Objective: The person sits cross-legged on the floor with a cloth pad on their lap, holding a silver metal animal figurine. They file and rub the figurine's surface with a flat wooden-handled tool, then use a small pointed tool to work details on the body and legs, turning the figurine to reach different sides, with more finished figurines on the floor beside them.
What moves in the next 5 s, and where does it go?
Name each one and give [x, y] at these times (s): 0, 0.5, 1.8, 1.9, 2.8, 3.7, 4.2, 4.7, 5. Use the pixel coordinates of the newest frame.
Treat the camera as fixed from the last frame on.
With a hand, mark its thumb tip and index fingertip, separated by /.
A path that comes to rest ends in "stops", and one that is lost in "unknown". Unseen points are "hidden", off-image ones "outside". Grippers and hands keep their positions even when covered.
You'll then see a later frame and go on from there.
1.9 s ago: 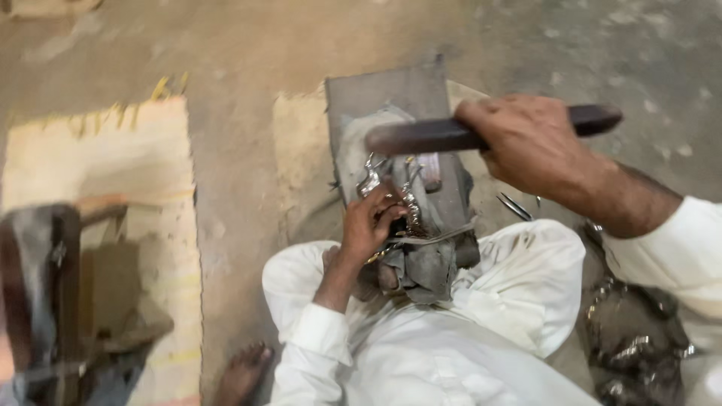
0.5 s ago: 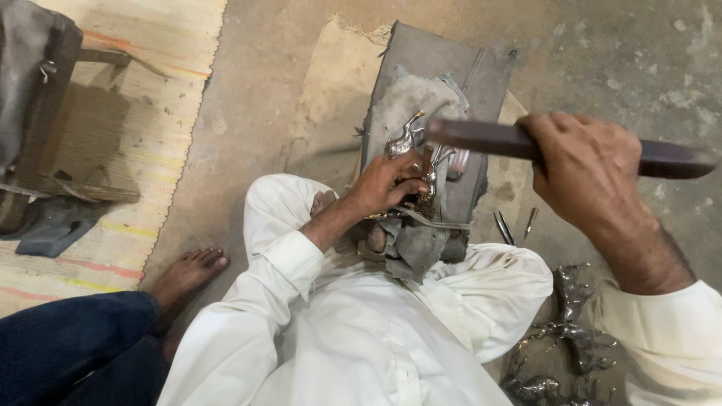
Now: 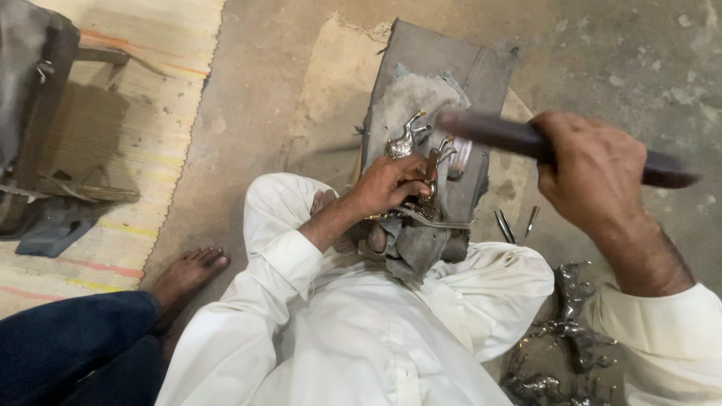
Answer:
dark flat wooden mallet stick: [567, 149] [566, 167] [509, 188] [510, 189] [564, 184] [459, 144] [482, 177] [498, 181] [530, 174]
small wooden-handled chisel: [431, 167] [416, 158] [439, 169] [440, 169] [444, 171] [412, 177] [404, 129] [430, 163] [432, 175]
silver engraved deer figurine: [413, 156] [413, 156] [413, 156] [413, 156] [413, 156] [413, 156] [424, 166] [421, 159] [421, 159]
left hand: [430, 186]/[434, 166] [428, 173]/[427, 155] [432, 192]/[439, 166] [433, 190]/[440, 167] [436, 192]/[445, 173] [421, 194]/[416, 173] [409, 147]/[403, 131] [437, 182]/[426, 162] [437, 187]/[433, 170]
right hand: [547, 153]/[543, 123] [546, 176]/[539, 150] [500, 208]/[515, 186] [502, 208]/[516, 186] [544, 191]/[561, 175] [432, 151]/[442, 154] [456, 181]/[461, 179] [481, 202]/[492, 187] [524, 180]/[534, 158]

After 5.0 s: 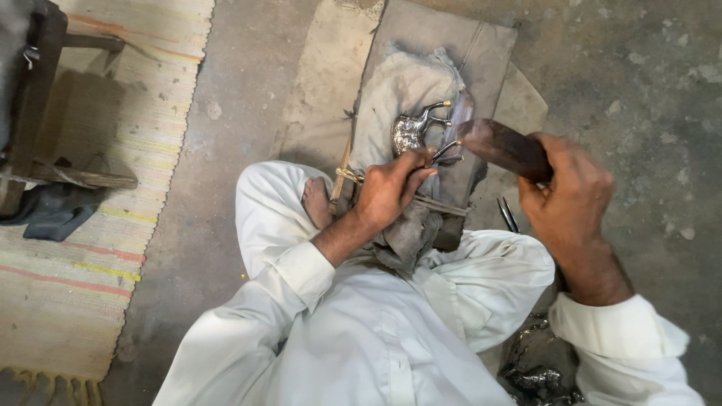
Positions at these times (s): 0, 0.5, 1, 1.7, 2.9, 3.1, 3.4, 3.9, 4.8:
dark flat wooden mallet stick: [528, 158] [577, 167] [584, 169] [583, 170] [586, 183] [575, 163] [585, 186] [477, 189] [469, 204]
small wooden-handled chisel: [425, 160] [427, 167] [430, 167] [431, 164] [438, 168] [440, 164] [438, 168] [384, 125] [394, 136]
grey rope strap: [433, 204] [433, 204] [433, 204] [433, 204] [433, 204] [433, 204] [433, 204] [416, 195] [422, 194]
left hand: [431, 172]/[426, 155] [432, 175]/[425, 165] [434, 176]/[430, 161] [432, 176]/[427, 157] [427, 184]/[436, 163] [424, 186]/[434, 163] [432, 187]/[436, 166] [401, 149]/[391, 129] [406, 157]/[401, 140]
right hand: [522, 164]/[531, 140] [547, 180]/[541, 152] [554, 173]/[551, 148] [562, 176]/[557, 157] [557, 182]/[560, 166] [564, 187]/[571, 162] [558, 191]/[561, 162] [449, 200]/[477, 185] [438, 210]/[450, 204]

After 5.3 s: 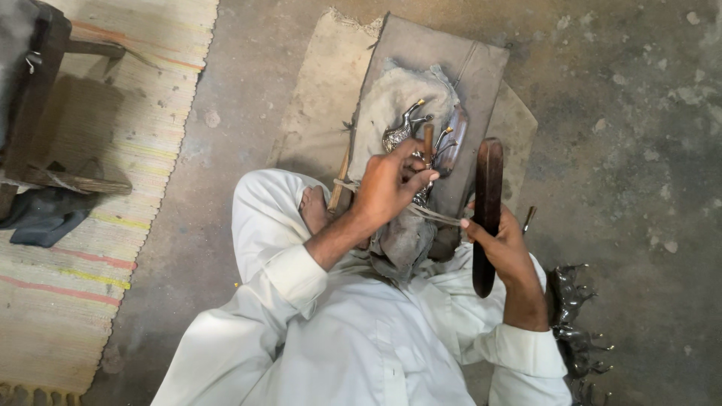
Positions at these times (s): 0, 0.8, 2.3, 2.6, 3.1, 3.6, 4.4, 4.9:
dark flat wooden mallet stick: [486, 217] [560, 181] [587, 197] [585, 201] [586, 205] [584, 192] [572, 153] [538, 180]
small wooden-handled chisel: [429, 150] [447, 169] [453, 182] [452, 179] [449, 183] [444, 175] [444, 169] [436, 156]
left hand: [436, 174]/[427, 151] [441, 184]/[441, 167] [428, 192]/[449, 174] [428, 193]/[447, 173] [425, 195]/[449, 171] [425, 193]/[439, 172] [441, 187]/[436, 171] [441, 174]/[430, 155]
right hand: [464, 223]/[471, 208] [538, 188]/[543, 156] [562, 202]/[568, 177] [566, 199]/[568, 178] [565, 205]/[568, 189] [562, 195]/[567, 169] [560, 181]/[564, 154] [521, 197]/[541, 178]

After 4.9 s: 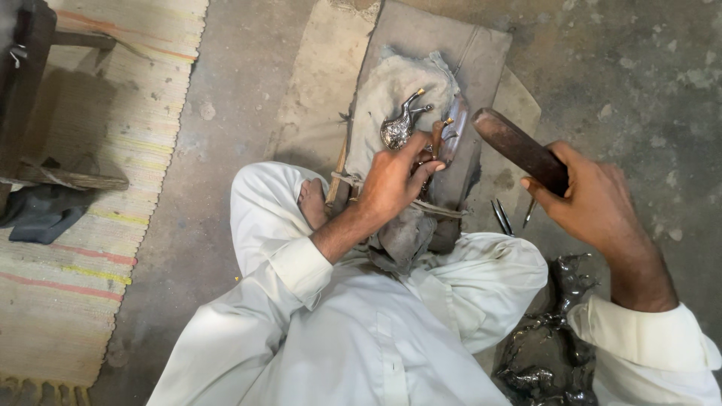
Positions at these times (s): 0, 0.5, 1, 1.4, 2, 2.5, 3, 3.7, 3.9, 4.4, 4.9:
dark flat wooden mallet stick: [541, 167] [561, 177] [593, 193] [543, 175] [557, 172] [580, 173] [587, 136] [597, 129] [576, 110] [576, 142] [592, 148]
small wooden-handled chisel: [435, 144] [447, 161] [451, 178] [426, 141] [446, 144] [453, 153] [445, 143] [443, 141] [443, 141] [437, 137] [448, 151]
left hand: [441, 163]/[430, 144] [437, 177]/[438, 162] [434, 187]/[449, 170] [435, 156]/[419, 146] [432, 162]/[438, 144] [431, 165]/[447, 146] [437, 157]/[437, 144] [443, 157]/[435, 141] [444, 159]/[436, 140] [444, 158]/[432, 142] [444, 167]/[442, 148]
right hand: [524, 185]/[545, 164] [542, 179]/[555, 158] [568, 191]/[570, 175] [536, 192]/[549, 170] [539, 182]/[545, 153] [567, 174]/[570, 158] [563, 149]/[588, 128] [561, 138]/[561, 111] [561, 141]/[559, 110] [551, 156]/[549, 129] [561, 155]/[569, 134]

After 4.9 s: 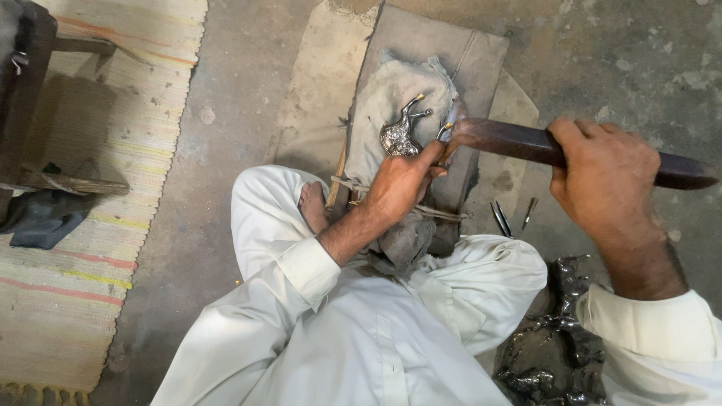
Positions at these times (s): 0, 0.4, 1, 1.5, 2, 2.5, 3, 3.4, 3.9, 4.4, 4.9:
dark flat wooden mallet stick: [587, 152] [582, 150] [577, 162] [576, 172] [556, 194] [423, 302] [423, 302] hidden hidden hidden hidden
small wooden-handled chisel: [446, 155] [446, 152] [451, 163] [453, 171] [430, 150] [350, 183] [392, 185] [389, 191] [373, 212] [367, 213] [373, 206]
grey rope strap: [426, 211] [426, 211] [426, 211] [426, 211] [426, 211] [426, 211] [409, 205] [398, 206] [396, 214] [388, 213] [388, 212]
left hand: [441, 170]/[440, 152] [442, 169]/[438, 151] [430, 180]/[444, 158] [433, 186]/[444, 169] [428, 172]/[427, 150] [343, 174]/[360, 160] [394, 197]/[388, 184] [390, 212]/[383, 186] [358, 216]/[369, 202] [354, 212]/[367, 201] [356, 210]/[365, 198]
right hand: [558, 158]/[565, 137] [561, 156]/[574, 137] [561, 171]/[569, 154] [560, 185]/[568, 170] [534, 215]/[545, 203] [467, 251]/[471, 243] [423, 211]/[436, 213] [428, 210]/[437, 211] [422, 173]/[444, 160] [406, 173]/[421, 136] [414, 175]/[425, 141]

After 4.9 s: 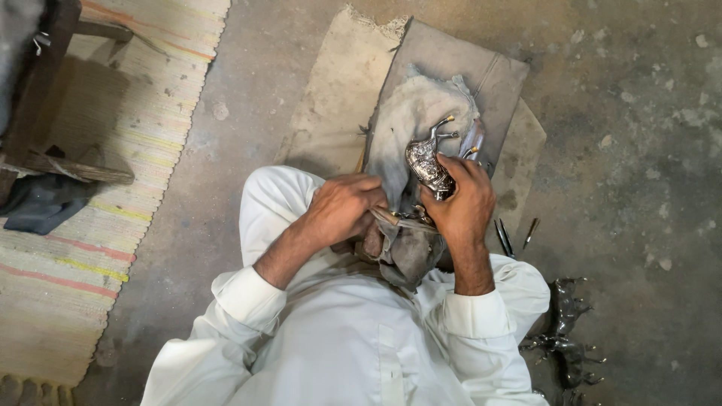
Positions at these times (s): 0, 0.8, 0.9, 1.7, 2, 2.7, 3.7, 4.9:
small wooden-handled chisel: [385, 215] [362, 213] [359, 213] [355, 219] [382, 214] [397, 228] [378, 237] [354, 232]
silver engraved deer figurine: [430, 170] [426, 175] [425, 177] [424, 200] [445, 203] [447, 208] [466, 232] outside
grey rope strap: [411, 223] [399, 227] [404, 227] [443, 235] hidden hidden hidden [459, 241]
left hand: [368, 218]/[378, 206] [366, 219]/[376, 203] [362, 217]/[371, 203] [370, 220]/[371, 215] [412, 212]/[412, 201] [411, 233]/[405, 211] [400, 239]/[396, 222] [381, 218]/[372, 215]
right hand: [426, 187]/[441, 156] [414, 190]/[436, 161] [417, 190]/[438, 166] [464, 212]/[472, 183] [446, 218]/[455, 193] [479, 209]/[462, 197] [484, 235]/[472, 219] outside

